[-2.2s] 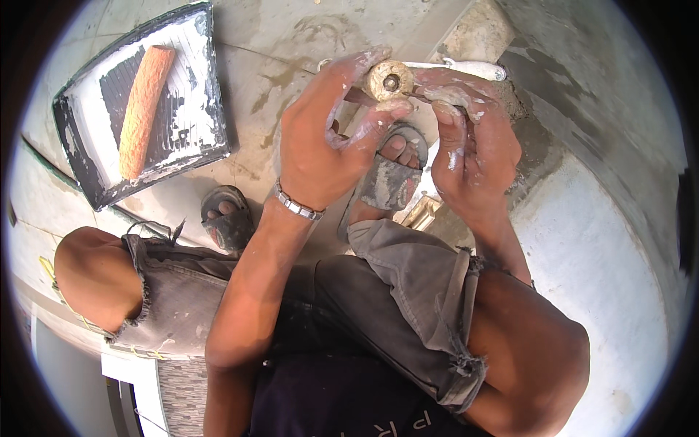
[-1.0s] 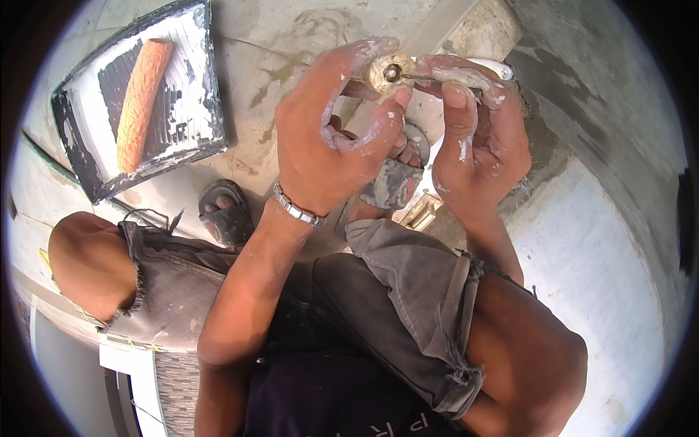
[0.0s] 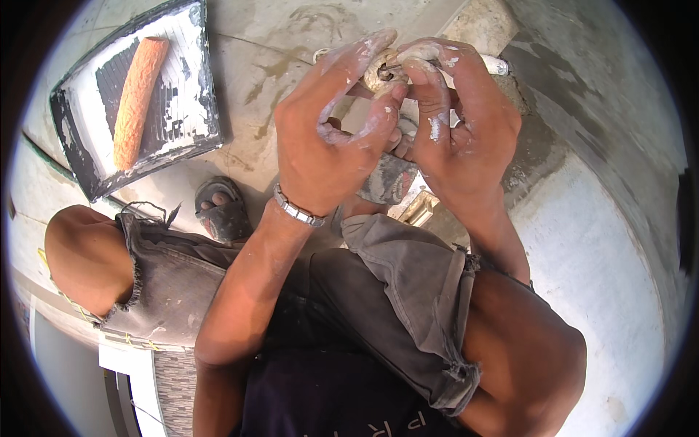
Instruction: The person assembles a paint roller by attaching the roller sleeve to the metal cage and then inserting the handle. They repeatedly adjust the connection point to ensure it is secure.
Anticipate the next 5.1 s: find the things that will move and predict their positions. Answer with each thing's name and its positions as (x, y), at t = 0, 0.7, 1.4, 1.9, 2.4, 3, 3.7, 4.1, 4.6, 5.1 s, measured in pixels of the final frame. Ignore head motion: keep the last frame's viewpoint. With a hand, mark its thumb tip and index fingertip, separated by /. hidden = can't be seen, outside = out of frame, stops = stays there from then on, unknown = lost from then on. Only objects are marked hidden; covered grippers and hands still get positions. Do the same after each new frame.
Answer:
thin metal pick tool: (408, 64) (406, 64) (405, 60) (405, 57) hidden hidden (410, 81) stops
left hand: (387, 101)/(377, 43) (381, 95)/(375, 42) (369, 98)/(364, 44) (368, 98)/(364, 52) (362, 100)/(361, 56) (362, 103)/(364, 53) (372, 98)/(368, 49) (361, 93)/(358, 45) (362, 96)/(356, 46) (389, 102)/(380, 57)
right hand: (419, 85)/(419, 55) (413, 89)/(409, 57) (398, 72)/(412, 55) (400, 63)/(410, 50) (405, 85)/(396, 50) (406, 90)/(401, 76) (405, 86)/(406, 72) (403, 87)/(399, 66) (399, 99)/(394, 76) (405, 81)/(408, 73)

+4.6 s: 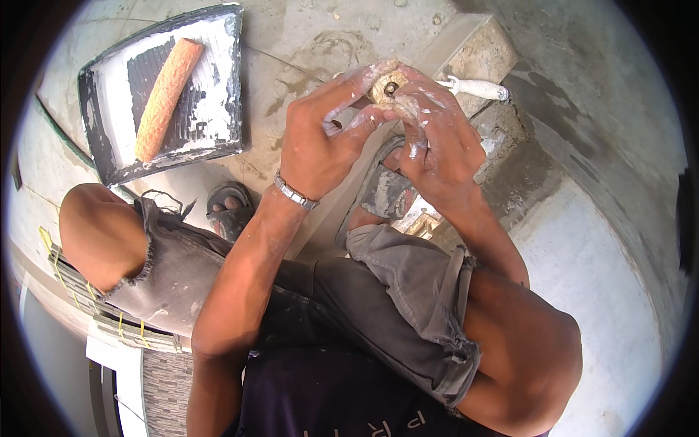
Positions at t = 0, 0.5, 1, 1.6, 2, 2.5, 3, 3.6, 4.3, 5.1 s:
roller cage with round cream end cap: (390, 88) (394, 102) (399, 117) (403, 117) (404, 115) (403, 114) (405, 113) (399, 113) (393, 119) (382, 110)
thin metal pick tool: (418, 101) (419, 100) (423, 114) (426, 114) (425, 110) (425, 107) (426, 109) (424, 105) (419, 120) (413, 110)
left hand: (376, 115)/(373, 71) (399, 121)/(393, 82) (396, 129)/(390, 84) (401, 132)/(394, 76) (399, 136)/(396, 75) (399, 133)/(396, 75) (402, 129)/(402, 81) (384, 124)/(398, 76) (383, 132)/(398, 81) (372, 123)/(383, 66)
right hand: (407, 119)/(404, 98) (413, 103)/(416, 97) (415, 120)/(416, 103) (419, 118)/(427, 108) (420, 118)/(427, 105) (421, 115)/(429, 103) (424, 126)/(426, 99) (422, 112)/(423, 104) (415, 125)/(423, 117) (410, 120)/(418, 106)

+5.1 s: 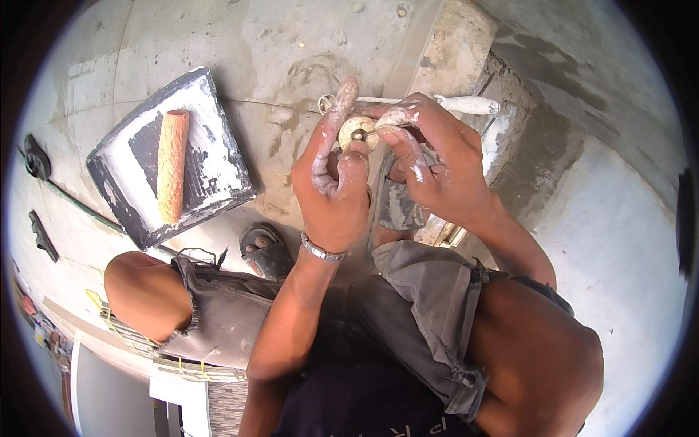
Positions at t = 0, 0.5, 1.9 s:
roller cage with round cream end cap: (358, 135) (361, 124) (357, 110)
thin metal pick tool: (386, 129) (382, 138) (376, 108)
left hand: (353, 152)/(346, 90) (360, 149)/(345, 82) (353, 129)/(352, 76)
right hand: (387, 139)/(388, 124) (382, 148)/(379, 130) (377, 116)/(374, 106)

